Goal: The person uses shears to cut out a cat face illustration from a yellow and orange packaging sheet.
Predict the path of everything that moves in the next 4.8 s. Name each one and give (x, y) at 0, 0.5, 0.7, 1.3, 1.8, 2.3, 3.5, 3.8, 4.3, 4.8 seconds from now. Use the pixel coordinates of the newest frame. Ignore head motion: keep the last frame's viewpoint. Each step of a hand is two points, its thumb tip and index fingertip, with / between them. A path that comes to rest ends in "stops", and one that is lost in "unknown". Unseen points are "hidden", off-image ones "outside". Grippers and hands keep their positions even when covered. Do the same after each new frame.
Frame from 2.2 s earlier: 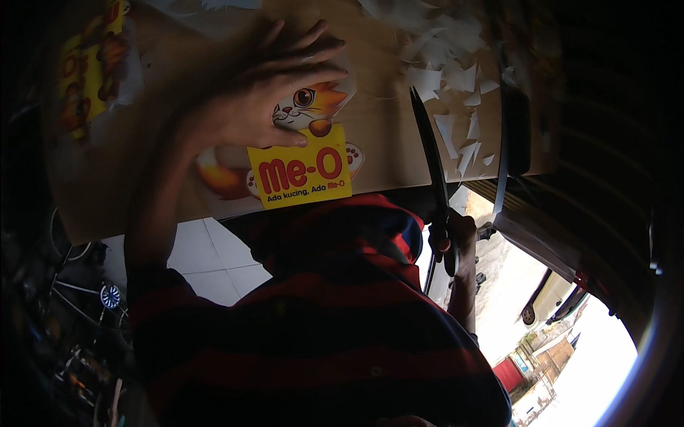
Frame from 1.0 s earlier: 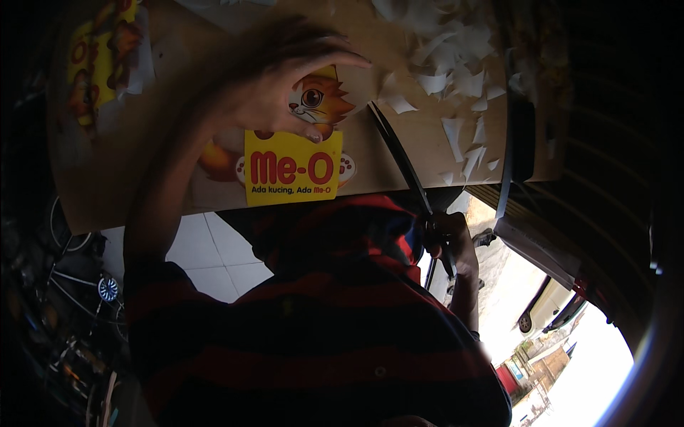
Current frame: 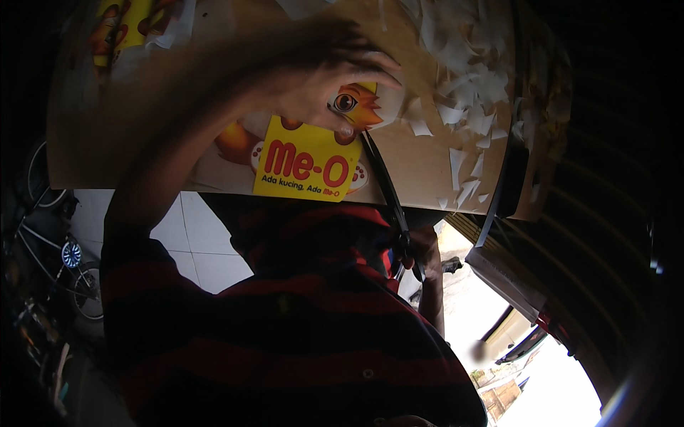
large black shears: (394, 205) (389, 198) (384, 193) (378, 193) (396, 184) (391, 183) (409, 185) (420, 183) (427, 194) (402, 214)
Me-O cat illustration sheet: (310, 130) (309, 129) (309, 130) (314, 129) (360, 149) (373, 144) (383, 146) (379, 144) (346, 142) (338, 135)
left hand: (340, 122)/(397, 89) (342, 122)/(397, 85) (343, 124)/(402, 87) (349, 117)/(398, 74) (390, 113)/(393, 61) (401, 136)/(395, 73) (400, 151)/(411, 77) (389, 141)/(405, 83) (340, 135)/(397, 123) (326, 125)/(383, 79)
right hand: (403, 266)/(390, 234) (384, 260)/(386, 228) (376, 256)/(382, 228) (372, 254)/(364, 231) (363, 255)/(367, 216) (351, 245)/(364, 204) (374, 243)/(378, 222) (388, 229)/(386, 220) (403, 242)/(403, 226) (391, 268)/(400, 249)

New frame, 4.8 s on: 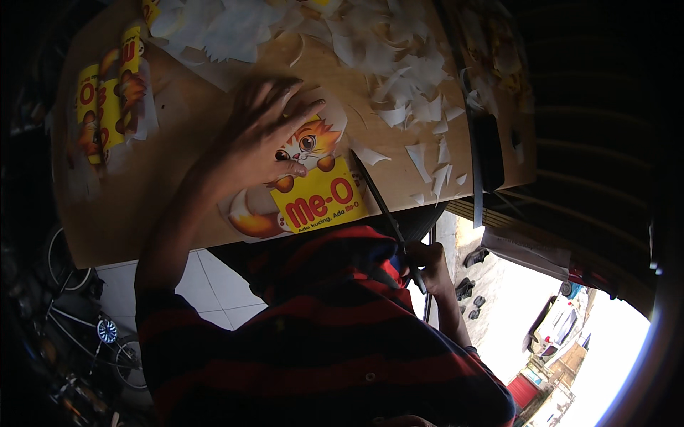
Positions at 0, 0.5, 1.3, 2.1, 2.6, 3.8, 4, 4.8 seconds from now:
large black shears: (391, 222) (400, 222) (387, 240) (402, 211) (378, 221) (379, 206) (378, 207) (372, 207)
Me-O cat illustration sheet: (301, 171) (304, 175) (279, 173) (279, 172) (280, 172) (276, 177) (276, 178) (295, 175)
left hand: (291, 166)/(321, 110) (327, 166)/(329, 113) (308, 181)/(335, 136) (309, 173)/(341, 129) (299, 176)/(341, 129) unknown
right hand: (395, 274)/(401, 255) (403, 285)/(407, 262) (405, 301)/(407, 285) (419, 263)/(416, 244) (401, 269)/(394, 243) (418, 253)/(402, 230) (414, 252)/(401, 230) (384, 263)/(374, 253)

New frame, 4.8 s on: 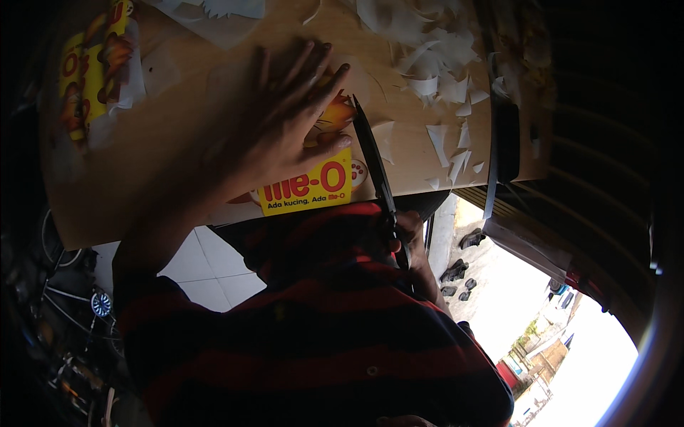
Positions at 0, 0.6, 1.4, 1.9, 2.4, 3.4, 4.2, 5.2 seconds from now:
large black shears: (382, 187) (388, 191) (383, 193) (368, 191) (363, 185) (353, 190) (370, 193) (375, 204)
Me-O cat illustration sheet: (301, 147) (296, 148) (295, 146) (295, 148) (305, 146) (301, 144) (317, 146) (312, 149)
left hand: (341, 135)/(349, 67) (333, 135)/(349, 74) (331, 136)/(340, 76) (339, 128)/(328, 67) (354, 155)/(345, 84) (356, 163)/(343, 92) (345, 147)/(353, 91) (330, 109)/(355, 87)
right hand: (392, 250)/(379, 235) (399, 255)/(388, 227) (392, 258)/(385, 230) (364, 256)/(359, 228) (352, 244)/(349, 220) (340, 244)/(330, 225) (368, 251)/(349, 235) (378, 272)/(358, 253)

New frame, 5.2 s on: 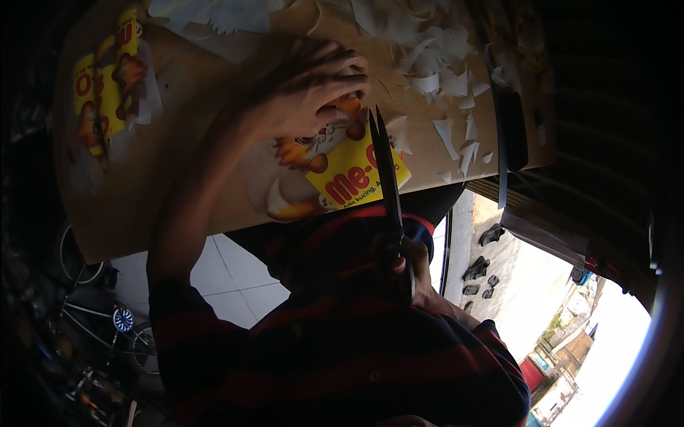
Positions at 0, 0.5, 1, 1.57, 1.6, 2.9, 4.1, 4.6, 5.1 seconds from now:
large black shears: (390, 201) (381, 197) (376, 190) (374, 180) (375, 179) (428, 192) (436, 182) stops
Me-O cat illustration sheet: (326, 153) (325, 150) (325, 149) (320, 150) (321, 151) (383, 164) (393, 146) (383, 145) (375, 144)
left hand: (339, 113)/(360, 90) (343, 99)/(354, 90) (351, 91)/(366, 74) (343, 86)/(354, 67) (345, 87)/(356, 68) (469, 114)/(475, 85) (483, 103)/(492, 80) (476, 102)/(481, 77) (463, 108)/(469, 70)
right hand: (398, 265)/(378, 251) (392, 263)/(376, 251) (365, 247)/(370, 232) (364, 246)/(365, 220) (366, 248)/(365, 221) (421, 282)/(410, 227) (442, 271)/(418, 223) (432, 266)/(427, 228) (445, 266)/(423, 226)

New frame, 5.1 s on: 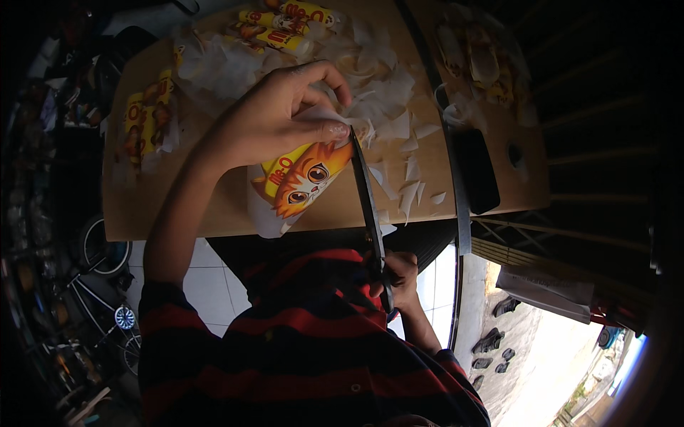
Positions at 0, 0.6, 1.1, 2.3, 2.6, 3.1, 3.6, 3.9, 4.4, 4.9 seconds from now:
large black shears: (370, 222) (374, 222) (383, 220) (383, 258) (386, 251) (378, 225) (370, 210) (353, 220) (364, 224) (369, 225)
Me-O cat illustration sheet: (301, 179) (297, 180) (299, 180) (306, 168) (316, 169) (301, 151) (253, 133) (232, 96) (235, 85) (237, 85)
left hand: (337, 136)/(342, 105) (320, 158)/(324, 132) (325, 163)/(321, 143) (328, 203)/(343, 191) (367, 184)/(382, 158) (305, 198)/(328, 215) (254, 133)/(263, 115) (268, 114)/(267, 95) (283, 109)/(270, 93) (286, 109)/(273, 91)
right hand: (368, 297)/(368, 264) (376, 299)/(373, 266) (386, 286)/(382, 265) (392, 324)/(390, 294) (405, 314)/(386, 288) (394, 299)/(373, 274) (381, 298)/(366, 260) (365, 304)/(359, 265) (372, 315)/(356, 269) (380, 318)/(361, 273)

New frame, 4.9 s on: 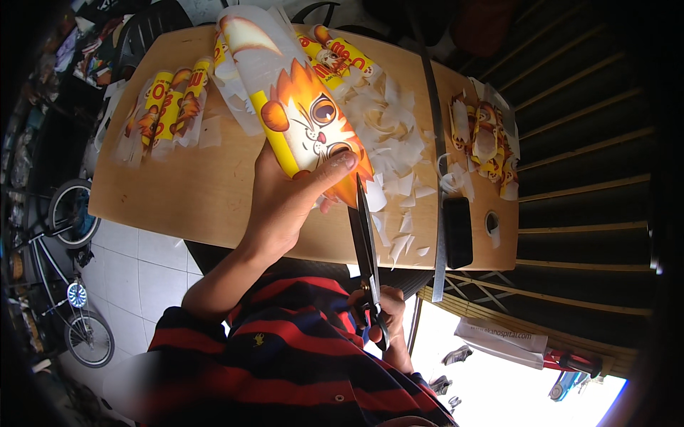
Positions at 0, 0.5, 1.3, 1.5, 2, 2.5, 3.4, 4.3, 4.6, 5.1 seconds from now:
large black shears: (368, 265) (368, 264) (370, 262) (373, 262) (376, 263) (370, 263) (364, 279) (372, 272) (397, 268) (385, 266)
Me-O cat illustration sheet: (302, 115) (304, 117) (303, 121) (302, 123) (307, 133) (318, 151) (311, 185) (315, 190) (351, 203) (344, 210)
left hand: (348, 157)/(334, 134) (349, 155)/(337, 134) (340, 150)/(338, 143) (346, 153)/(347, 149) (345, 161)/(355, 164) (312, 174)/(310, 142) (294, 205)/(303, 176) (331, 206)/(324, 168) (365, 220)/(358, 186) (359, 213)/(356, 189)
right hand: (370, 344)/(351, 305) (369, 344)/(352, 306) (369, 343)/(354, 303) (371, 345)/(354, 305) (375, 348)/(353, 303) (366, 346)/(356, 300) (379, 351)/(361, 307) (386, 352)/(363, 306) (393, 348)/(364, 305) (374, 352)/(360, 301)

